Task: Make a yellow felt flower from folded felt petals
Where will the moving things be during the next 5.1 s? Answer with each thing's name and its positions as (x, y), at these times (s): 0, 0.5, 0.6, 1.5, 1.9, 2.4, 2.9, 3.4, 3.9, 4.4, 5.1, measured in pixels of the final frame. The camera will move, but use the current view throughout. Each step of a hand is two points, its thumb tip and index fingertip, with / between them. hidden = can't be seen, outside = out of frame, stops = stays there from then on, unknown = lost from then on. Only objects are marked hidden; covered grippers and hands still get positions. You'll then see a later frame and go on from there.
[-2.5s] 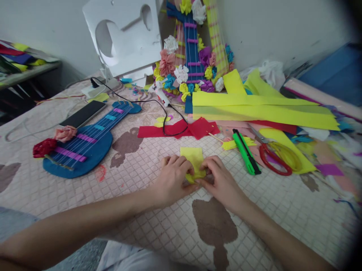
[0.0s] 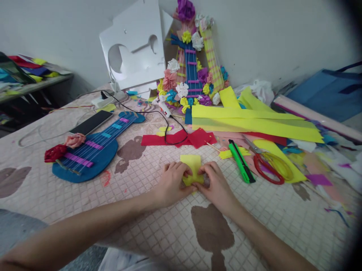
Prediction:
small yellow felt square: (192, 170) (191, 172) (192, 171) (188, 149) (190, 171) (192, 175) (194, 172) (195, 170) stops
left hand: (192, 187)/(190, 177) (182, 175)/(185, 171) (186, 180)/(188, 175) (178, 151)/(176, 149) (186, 180)/(182, 171) (177, 173)/(188, 164) (184, 177)/(190, 177) (187, 180)/(188, 180) (187, 178)/(186, 177) stops
right hand: (197, 182)/(200, 175) (199, 179)/(201, 175) (196, 186)/(198, 175) (209, 176)/(207, 172) (198, 181)/(192, 173) (205, 181)/(196, 179) (206, 185)/(198, 186) (201, 180)/(200, 184) stops

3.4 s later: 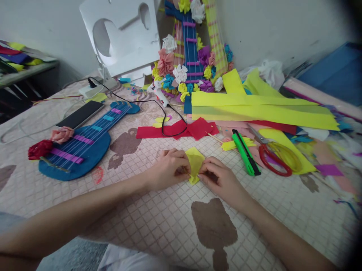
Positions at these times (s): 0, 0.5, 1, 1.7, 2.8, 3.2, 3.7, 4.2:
left hand: (187, 175)/(187, 175) (187, 172)/(186, 172) (186, 172)/(185, 171) (187, 172)/(184, 172) (186, 172)/(185, 171) (186, 172)/(187, 171) (188, 174)/(187, 173) (190, 188)/(187, 172)
right hand: (202, 175)/(200, 178) (203, 176)/(203, 178) (201, 174)/(201, 176) (201, 175)/(201, 177) (201, 174)/(200, 176) (201, 175)/(197, 176) (199, 175)/(197, 176) (197, 185)/(197, 176)

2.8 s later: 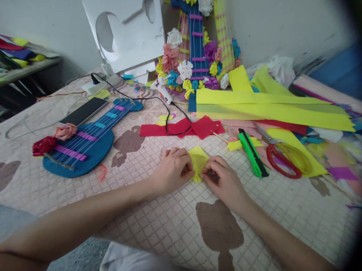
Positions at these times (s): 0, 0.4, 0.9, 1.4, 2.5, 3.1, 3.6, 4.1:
left hand: (190, 171)/(190, 171) (191, 171)/(192, 170) (193, 174)/(191, 172) (194, 188)/(192, 172) (194, 179)/(197, 175) (190, 178)/(198, 175) (182, 163)/(188, 162) (199, 181)/(203, 182)
right hand: (206, 174)/(205, 176) (206, 175)/(202, 176) (205, 175)/(202, 176) (202, 186)/(202, 176) (214, 171)/(210, 170) (209, 175)/(208, 174) (201, 179)/(202, 179) (218, 171)/(213, 168)

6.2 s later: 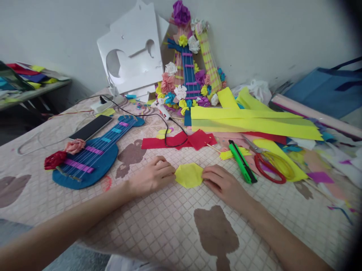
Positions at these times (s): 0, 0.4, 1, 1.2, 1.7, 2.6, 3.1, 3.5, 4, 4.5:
left hand: (172, 177)/(176, 179) (183, 184)/(184, 184) (180, 180)/(182, 181) (179, 180)/(181, 179) (179, 177)/(179, 179) (180, 176)/(178, 177) (179, 175)/(178, 177) (179, 174)/(178, 176) (178, 175)/(178, 174) (187, 175)/(182, 175)
right hand: (207, 181)/(201, 179) (206, 180)/(200, 180) (203, 183)/(199, 182) (203, 182)/(198, 183) (203, 180)/(201, 181) (202, 178)/(202, 181) (202, 178)/(203, 181) (202, 178)/(202, 181) (203, 178)/(202, 179) (197, 176)/(198, 178)

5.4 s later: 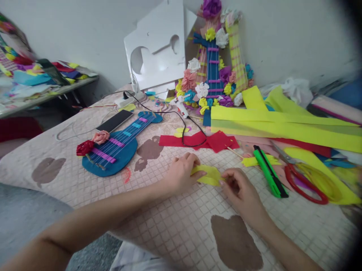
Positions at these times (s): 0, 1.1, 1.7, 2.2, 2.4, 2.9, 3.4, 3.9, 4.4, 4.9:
small yellow felt square: (207, 175) (209, 169) (208, 167) (222, 180) (222, 180) (221, 185) (222, 182) stops
left hand: (202, 172)/(198, 166) (205, 170)/(202, 166) (199, 159)/(203, 160) (208, 169)/(205, 172) (209, 176)/(206, 179) (209, 182)/(209, 185) (206, 180)/(208, 183) stops
right hand: (222, 181)/(223, 179) (231, 181)/(226, 177) (220, 186)/(213, 187) (234, 190)/(231, 183) (241, 188)/(234, 190) (239, 196)/(232, 196) (238, 193)/(237, 195) (238, 190)/(238, 195) stops

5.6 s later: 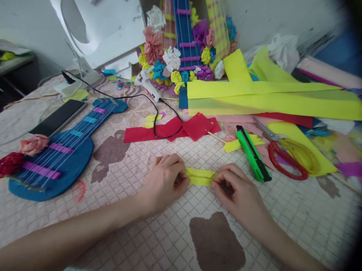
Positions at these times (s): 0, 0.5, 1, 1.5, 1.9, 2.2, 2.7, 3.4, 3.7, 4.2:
left hand: (183, 179)/(183, 181) (184, 178)/(186, 175) (191, 180)/(187, 177) (182, 177)/(191, 178) (186, 182)/(185, 175) (185, 182)/(185, 181) (182, 180)/(185, 176) (191, 176)/(192, 174) (188, 177)/(191, 175) (190, 186)/(191, 177)
right hand: (216, 182)/(219, 188) (218, 183)/(219, 185) (209, 181)/(215, 184) (214, 184)/(211, 181) (215, 187)/(216, 184) (215, 185)/(217, 185) (217, 184)/(218, 185) (212, 181)/(209, 175) (219, 183)/(213, 179) (216, 191)/(206, 188)

